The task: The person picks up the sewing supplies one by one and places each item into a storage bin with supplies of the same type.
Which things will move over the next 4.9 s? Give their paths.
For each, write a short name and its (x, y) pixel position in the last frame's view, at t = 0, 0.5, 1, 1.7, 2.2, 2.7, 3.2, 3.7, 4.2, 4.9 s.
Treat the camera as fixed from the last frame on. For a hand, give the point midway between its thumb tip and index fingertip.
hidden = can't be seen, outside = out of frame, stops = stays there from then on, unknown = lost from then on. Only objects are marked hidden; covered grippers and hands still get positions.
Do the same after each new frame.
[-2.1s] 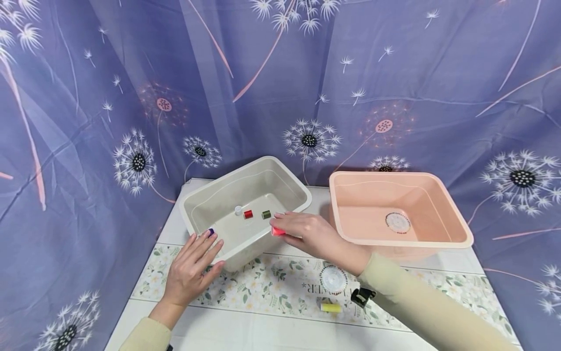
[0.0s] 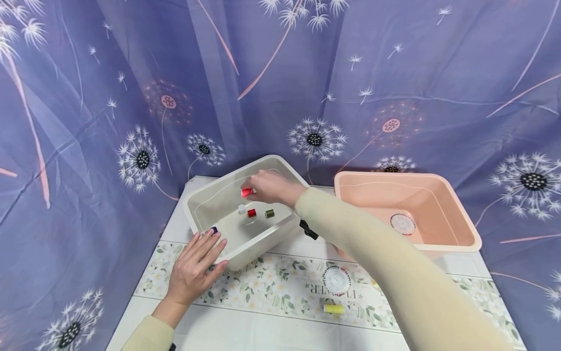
bright pink thread spool: (247, 192) (242, 191) (253, 225) stops
right hand: (251, 199) (247, 197) (248, 196) (258, 191) (269, 198) (282, 211) (294, 225) (305, 236) (311, 252) (319, 273)

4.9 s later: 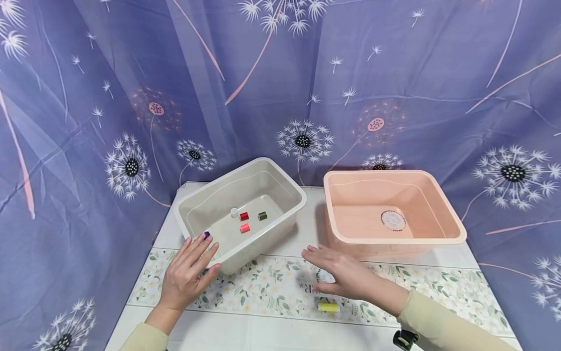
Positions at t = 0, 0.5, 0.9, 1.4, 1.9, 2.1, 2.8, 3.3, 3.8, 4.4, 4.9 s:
long yellow thread spool: (328, 307) (328, 307) (328, 307) (328, 307) (328, 307) (328, 307) (325, 303) (325, 301) (325, 304) (323, 300) (311, 284)
right hand: (310, 271) (317, 283) (322, 291) (325, 297) (324, 301) (325, 302) (324, 301) (323, 300) (323, 303) (322, 298) (310, 283)

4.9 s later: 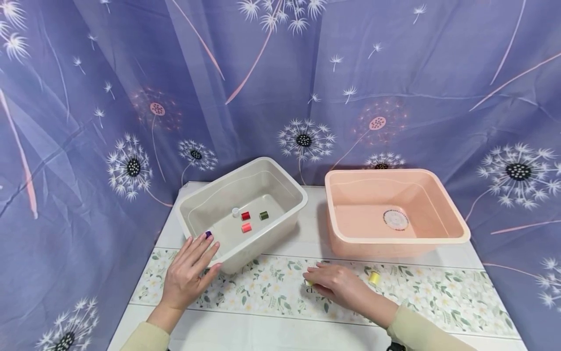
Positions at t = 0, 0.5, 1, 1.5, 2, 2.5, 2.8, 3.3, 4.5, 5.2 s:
long yellow thread spool: (312, 284) (296, 259) (285, 233) (268, 205) (258, 189) (251, 181) (248, 179) (251, 231) hidden hidden
right hand: (311, 283) (296, 258) (283, 233) (264, 205) (256, 189) (258, 184) (256, 182) (251, 184) (270, 184) (285, 191)

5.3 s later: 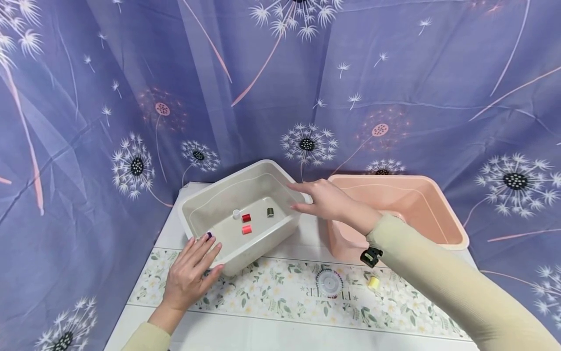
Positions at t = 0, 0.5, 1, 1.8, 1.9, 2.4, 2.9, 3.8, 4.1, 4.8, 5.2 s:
right hand: (292, 195) (301, 208) (307, 221) (320, 241) (321, 244) (326, 256) (330, 265) (342, 280) (348, 282) (369, 283) (376, 283)

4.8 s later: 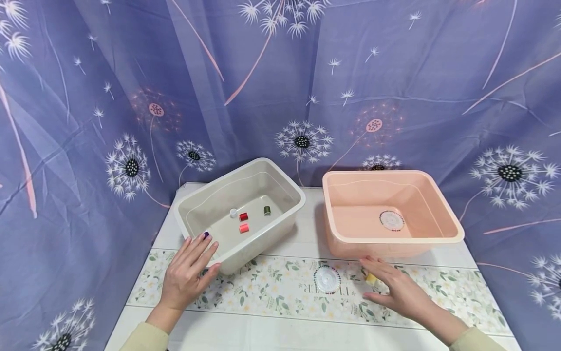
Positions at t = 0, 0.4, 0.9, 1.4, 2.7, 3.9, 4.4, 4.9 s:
short yellow thread spool: (371, 279) (371, 279) (371, 279) (371, 279) (367, 280) (333, 277) (313, 267) (303, 254)
right hand: (365, 278) (372, 278) (375, 279) (374, 278) (367, 279) (333, 277) (313, 266) (303, 253)

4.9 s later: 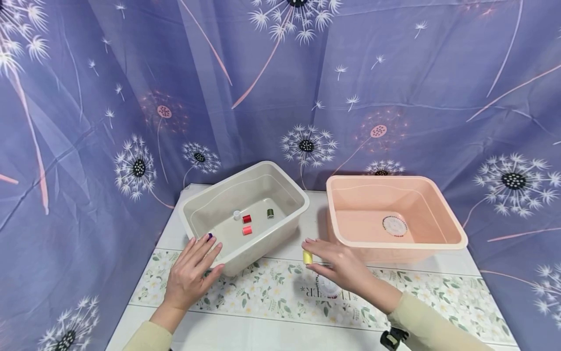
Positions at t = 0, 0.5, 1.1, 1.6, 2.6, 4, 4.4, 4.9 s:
short yellow thread spool: (308, 256) (298, 238) (285, 212) (269, 200) (260, 190) (268, 222) stops
right hand: (307, 256) (298, 239) (283, 212) (269, 200) (260, 192) (281, 194) (298, 199) (313, 209)

